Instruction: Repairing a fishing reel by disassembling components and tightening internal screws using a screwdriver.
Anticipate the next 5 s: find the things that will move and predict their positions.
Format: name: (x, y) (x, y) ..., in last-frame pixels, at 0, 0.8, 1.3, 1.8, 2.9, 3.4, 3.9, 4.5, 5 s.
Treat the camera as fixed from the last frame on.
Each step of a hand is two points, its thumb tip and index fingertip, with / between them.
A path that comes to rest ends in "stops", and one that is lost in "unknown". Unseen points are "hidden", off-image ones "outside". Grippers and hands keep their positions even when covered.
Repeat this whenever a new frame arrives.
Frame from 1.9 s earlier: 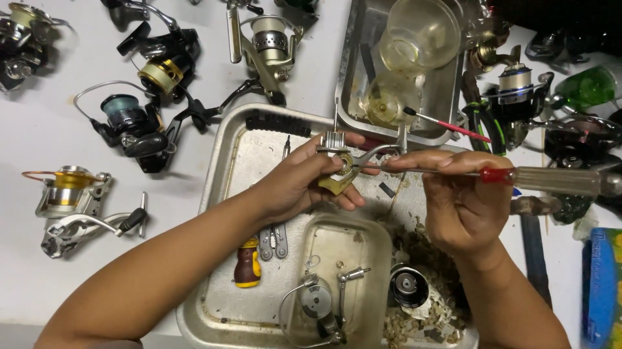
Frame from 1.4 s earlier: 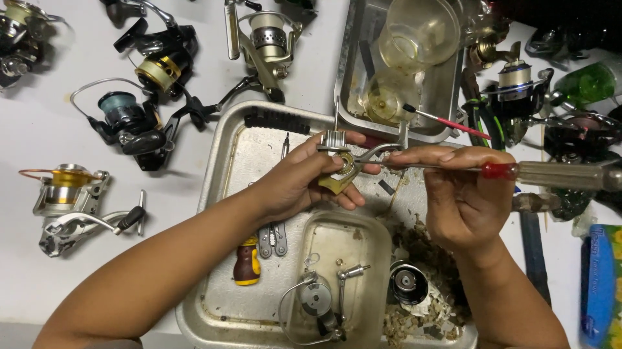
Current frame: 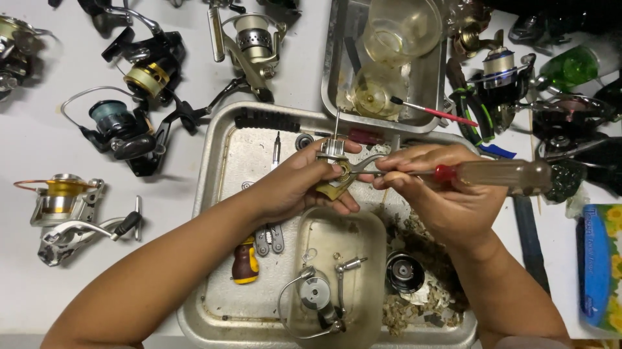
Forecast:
silver and gold fishing reel body: (338, 170) (340, 175) (339, 174) (327, 153) (317, 145) (324, 149) (333, 163) (335, 159) (338, 153)
screwdriver with clear handle and red collar: (443, 174) (438, 175) (437, 177) (420, 205) (333, 237) (333, 237) (378, 172) (355, 161) (360, 156)
left hand: (341, 170)/(358, 152) (343, 175)/(359, 156) (342, 174)/(357, 158) (333, 155)/(345, 135) (317, 141)/(332, 121) (316, 145)/(340, 130) (331, 164)/(353, 139) (347, 165)/(357, 138) (342, 166)/(353, 131)
right hand: (391, 182)/(405, 165) (405, 185)/(407, 157) (397, 185)/(405, 173) (382, 225)/(388, 206) (356, 216)/(349, 219) (356, 215)/(344, 213) (378, 175)/(371, 166) (359, 160)/(357, 153) (363, 160)/(358, 147)

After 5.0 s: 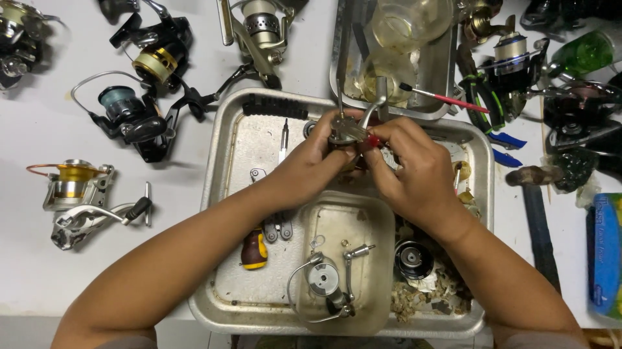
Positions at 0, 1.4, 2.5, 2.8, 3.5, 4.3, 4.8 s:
silver and gold fishing reel body: (348, 139) (337, 140) (328, 141) (329, 140) (335, 148) stops
screwdriver with clear handle and red collar: (371, 142) (387, 134) (468, 92) (542, 107) (521, 112) stops
left hand: (352, 152)/(364, 117) (354, 157)/(356, 141) (349, 146)/(347, 146) (354, 145)/(350, 147) (360, 158)/(355, 160) (357, 154)/(355, 155) (357, 156)/(353, 152)
right hand: (374, 146)/(369, 132) (370, 141)/(367, 144) (451, 120)/(432, 103) (482, 123)/(486, 110) (463, 130)/(467, 118) (446, 133)/(458, 113) (451, 132)/(458, 109)

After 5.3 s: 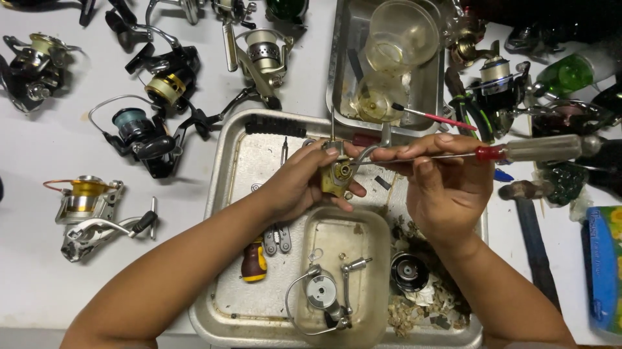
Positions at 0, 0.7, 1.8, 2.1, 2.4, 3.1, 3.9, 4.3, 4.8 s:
silver and gold fishing reel body: (339, 167) (341, 168) (345, 173) (346, 173) (346, 174) (346, 173) (344, 171) (330, 154) (325, 150)
screwdriver with clear handle and red collar: (488, 154) (466, 159) (457, 169) (454, 176) (453, 178) (448, 179) (469, 175) (360, 250) (303, 253)
left hand: (337, 151)/(357, 154) (338, 157)/(359, 153) (349, 176)/(364, 163) (348, 176)/(364, 162) (349, 177)/(364, 163) (348, 177)/(364, 163) (346, 173)/(360, 159) (331, 158)/(343, 141) (327, 152)/(337, 137)
right hand: (423, 165)/(440, 143) (406, 167)/(422, 146) (412, 177)/(406, 162) (409, 182)/(418, 167) (403, 181)/(418, 170) (416, 180)/(410, 172) (416, 174)/(430, 169) (381, 245)/(369, 245) (337, 234)/(317, 226)

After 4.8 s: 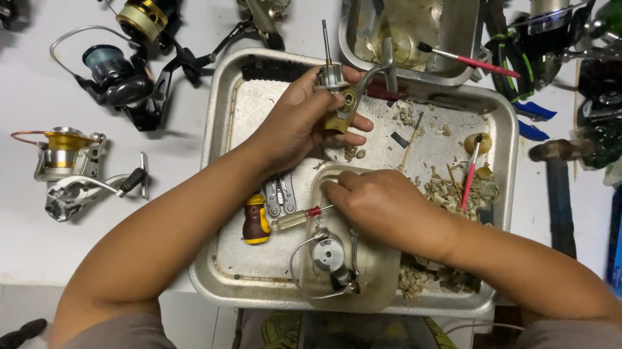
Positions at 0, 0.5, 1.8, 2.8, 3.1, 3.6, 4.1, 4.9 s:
silver and gold fishing reel body: (341, 97) (344, 98) (342, 109) (344, 106) (342, 108) (342, 106) (349, 111) (352, 109)
screwdriver with clear handle and red collar: (313, 211) (313, 211) (419, 106) (569, 77) (571, 78) (559, 77) (588, 82) (515, 125)
left hand: (344, 98)/(356, 81) (345, 99)/(359, 82) (368, 117)/(369, 116) (368, 120)/(371, 116) (368, 120)/(372, 116) (367, 115)/(369, 117) (358, 100)/(366, 101) (354, 107)/(372, 90)
right hand: (350, 195)/(327, 185) (343, 195)/(332, 186) (399, 108)/(381, 98) (476, 99)/(487, 70) (472, 98)/(485, 72) (453, 104)/(470, 67) (471, 102)/(493, 67) (426, 130)/(450, 100)

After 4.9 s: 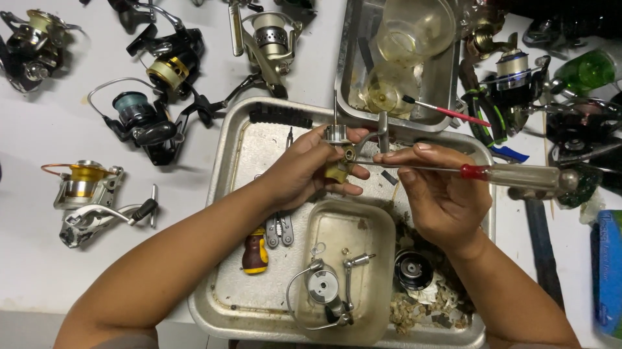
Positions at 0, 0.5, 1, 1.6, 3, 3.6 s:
screwdriver with clear handle and red collar: (472, 173) (459, 182) (466, 168) (464, 180) (464, 174) (463, 179)
left hand: (345, 150)/(361, 136) (344, 150)/(360, 138) (349, 155)/(360, 145) (348, 159)/(363, 154) stops
right hand: (405, 173)/(421, 150) (388, 176)/(399, 168) (397, 174)/(400, 161) (387, 178)/(391, 167) (396, 174)/(412, 169) (392, 177)/(416, 176)

